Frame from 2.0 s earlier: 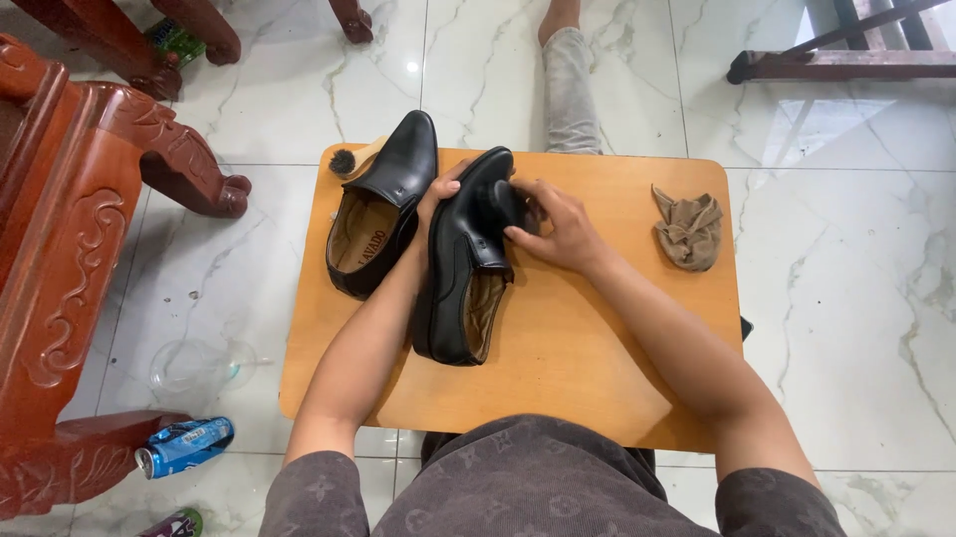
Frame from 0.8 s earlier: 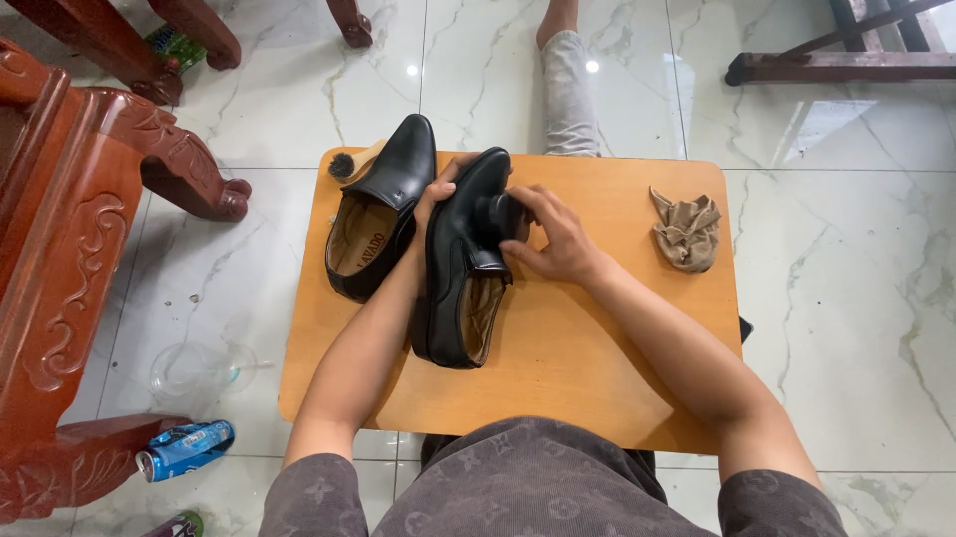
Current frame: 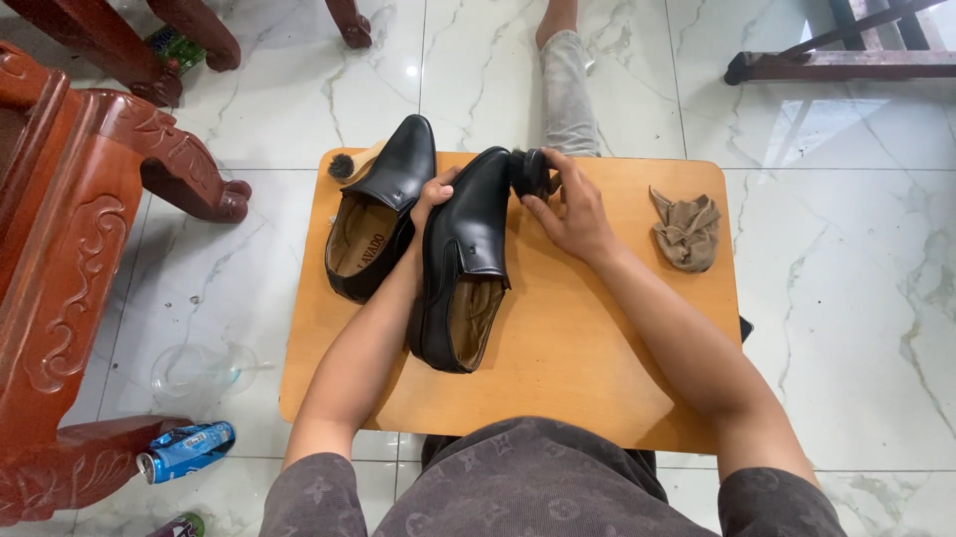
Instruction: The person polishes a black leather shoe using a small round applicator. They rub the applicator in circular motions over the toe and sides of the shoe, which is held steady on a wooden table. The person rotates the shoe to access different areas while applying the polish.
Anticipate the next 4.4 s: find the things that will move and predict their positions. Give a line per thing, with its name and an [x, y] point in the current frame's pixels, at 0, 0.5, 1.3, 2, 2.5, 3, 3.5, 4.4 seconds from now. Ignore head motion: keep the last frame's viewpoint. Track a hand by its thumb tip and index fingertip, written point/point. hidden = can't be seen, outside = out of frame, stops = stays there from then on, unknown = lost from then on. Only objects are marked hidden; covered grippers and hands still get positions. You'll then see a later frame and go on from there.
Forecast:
black leather loafer: [463, 260] [483, 249] [478, 236] [478, 234] [478, 234] [475, 232] [478, 241] [482, 260]
black polish applicator: [530, 175] [537, 169] [527, 206] [530, 191] [525, 198] stops
left hand: [455, 188]/[478, 182] [465, 176]/[479, 175] [471, 175]/[470, 166] [465, 175]/[466, 157] [464, 176]/[466, 153] [462, 173]/[466, 152] [475, 180]/[479, 164] [490, 181]/[494, 181]
right hand: [526, 196]/[545, 150] [537, 186]/[555, 144] [514, 221]/[529, 180] [523, 202]/[539, 165] [521, 211]/[535, 171] [511, 222]/[526, 176] [525, 204]/[534, 170] [526, 219]/[527, 167]

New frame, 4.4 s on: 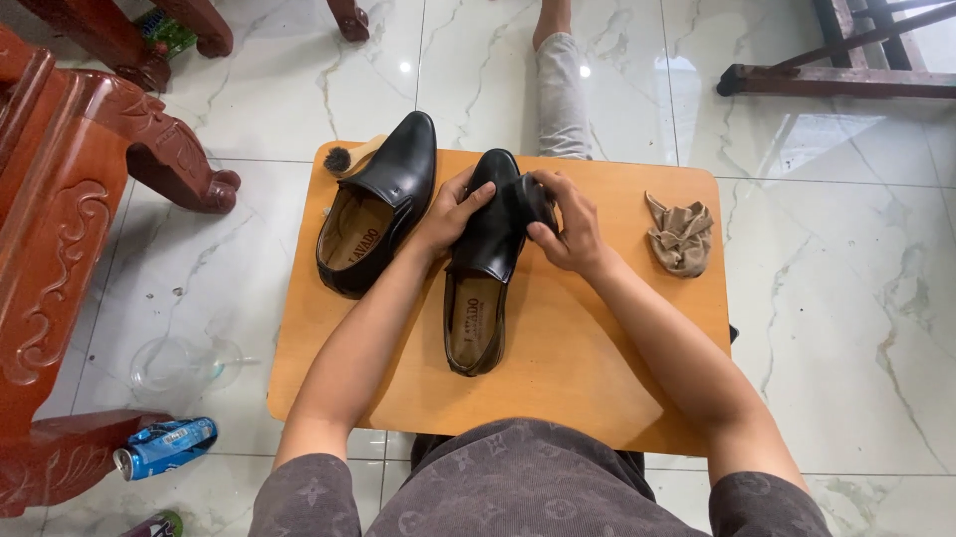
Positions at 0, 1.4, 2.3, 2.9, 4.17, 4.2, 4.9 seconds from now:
black leather loafer: [482, 261] [507, 281] [505, 231] stops
black polish applicator: [529, 204] [575, 159] [510, 218] [498, 242] [457, 300] [458, 297] [477, 268]
left hand: [494, 182]/[498, 183] [516, 282]/[550, 210] [500, 211]/[522, 165] [496, 207]/[517, 190] [496, 210]/[510, 199] stops
right hand: [529, 222]/[531, 171] [595, 152]/[575, 147] [520, 242]/[495, 198] [464, 270]/[475, 225] [432, 341]/[426, 287] [432, 342]/[425, 289] [450, 308]/[449, 256]

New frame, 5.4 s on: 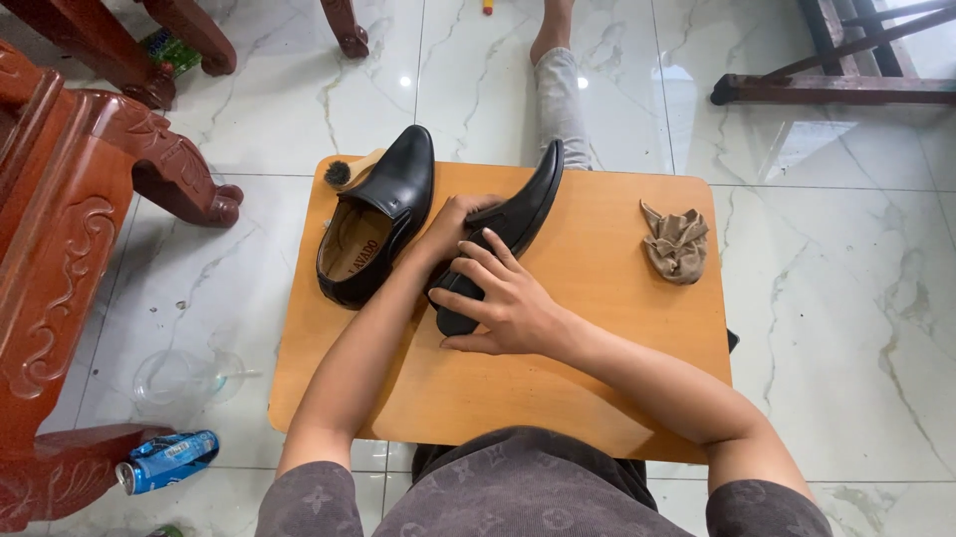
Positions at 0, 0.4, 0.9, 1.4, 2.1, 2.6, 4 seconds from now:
black polish applicator: [460, 303] [499, 247] [494, 251] [455, 319] [458, 310] [508, 238] [485, 262]
right hand: [436, 339]/[431, 294] [465, 272]/[478, 227] [464, 280]/[470, 234] [433, 357]/[423, 313] [434, 350]/[427, 303] [475, 266]/[487, 217] [459, 284]/[466, 235]

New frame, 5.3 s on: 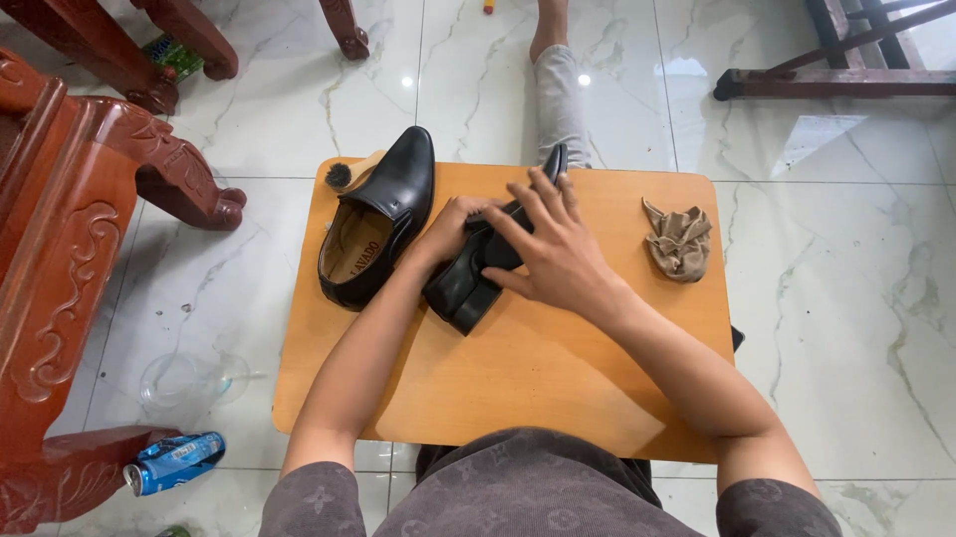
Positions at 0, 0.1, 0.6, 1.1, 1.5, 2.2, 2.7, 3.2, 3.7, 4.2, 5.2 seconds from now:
black polish applicator: [509, 239] [481, 276] [508, 247] [523, 228] [502, 258] [497, 257] [547, 194] [555, 183] [526, 219] [535, 220] [566, 178]
left hand: [502, 223]/[509, 222] [497, 220]/[505, 219] [491, 223]/[502, 220] [500, 227]/[513, 215] [497, 222]/[511, 214] [497, 223]/[510, 219] [497, 232]/[509, 218] [499, 238]/[512, 222] stops
right hand: [480, 269]/[485, 208] [455, 310]/[452, 249] [483, 280]/[486, 191] [498, 263]/[503, 196] [474, 297]/[471, 240] [473, 293]/[466, 236] [515, 216]/[530, 161] [527, 212]/[540, 155] [502, 263]/[504, 201] [521, 267]/[506, 207] [540, 195]/[551, 150]

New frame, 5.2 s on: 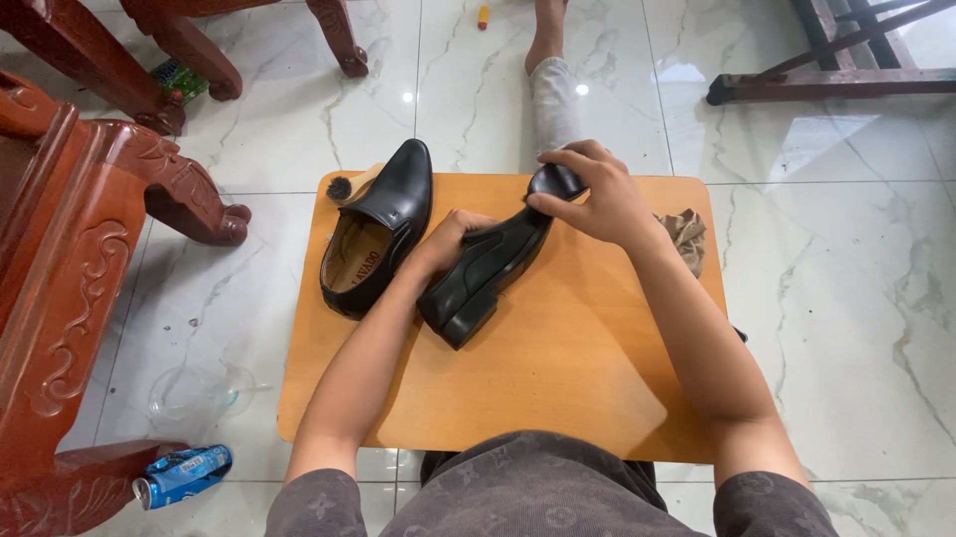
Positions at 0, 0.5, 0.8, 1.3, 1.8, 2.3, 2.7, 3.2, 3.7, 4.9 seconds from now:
black leather loafer: [494, 258] [494, 238] [488, 230] [533, 260] [525, 263] [503, 275] [499, 276] [490, 279] [489, 280] [483, 283]
black polish applicator: [556, 183] [571, 180] [549, 191] [551, 199] [531, 209] [522, 222] [517, 219] [536, 200] [545, 189] [521, 226]
left hand: [490, 248]/[503, 239] [485, 214]/[485, 221] [483, 218]/[480, 190] [488, 207]/[485, 162] [511, 219]/[507, 167] [482, 223]/[489, 165] [482, 223]/[496, 167] [483, 227]/[510, 170] [485, 230]/[513, 172] [483, 230]/[513, 178]
right hand: [531, 200]/[541, 157] [586, 159]/[589, 156] [546, 189]/[566, 198] [541, 194]/[561, 201] [542, 214]/[556, 215] [510, 253]/[535, 225] [502, 244]/[533, 221] [518, 213]/[543, 173] [532, 202]/[553, 163] [511, 243]/[525, 206]

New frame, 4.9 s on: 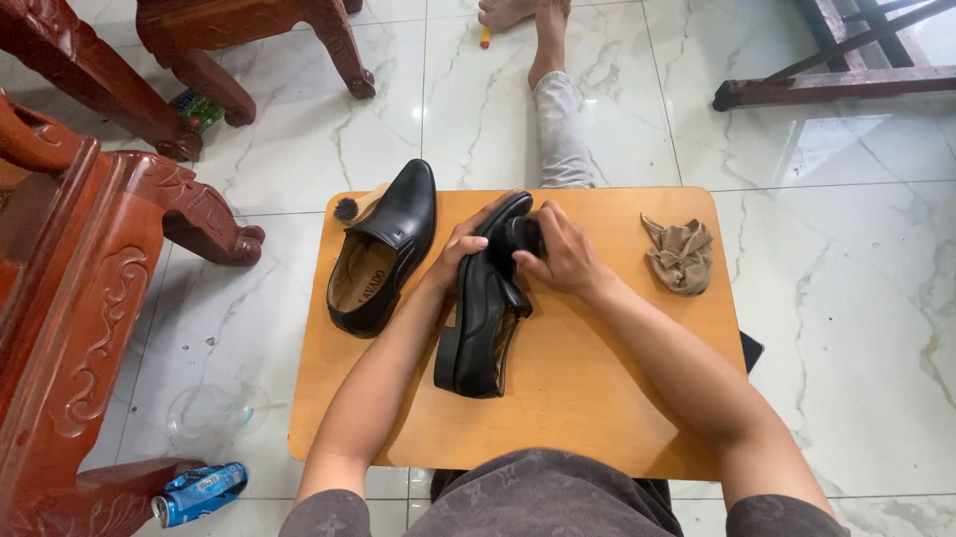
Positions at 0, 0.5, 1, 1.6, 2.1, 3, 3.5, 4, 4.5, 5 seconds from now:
black leather loafer: [484, 295] [485, 296] [482, 295] [482, 298] [482, 299] [510, 294] stops
black polish applicator: [521, 237] [537, 226] [544, 202] [537, 223] [522, 230] [531, 250] [528, 262] [533, 250] [538, 258] [542, 252]
left hand: [483, 243]/[511, 190] [483, 242]/[510, 191] [483, 243]/[515, 191] [485, 247]/[514, 195] [487, 242]/[513, 192] [502, 236]/[511, 207] stops
right hand: [512, 254]/[525, 216] [520, 239]/[539, 206] [534, 214]/[554, 184] [518, 244]/[537, 199] [515, 250]/[529, 202] [534, 273]/[545, 232] [526, 287]/[534, 231] [544, 265]/[532, 227] [529, 276]/[534, 227] [533, 269]/[541, 226]

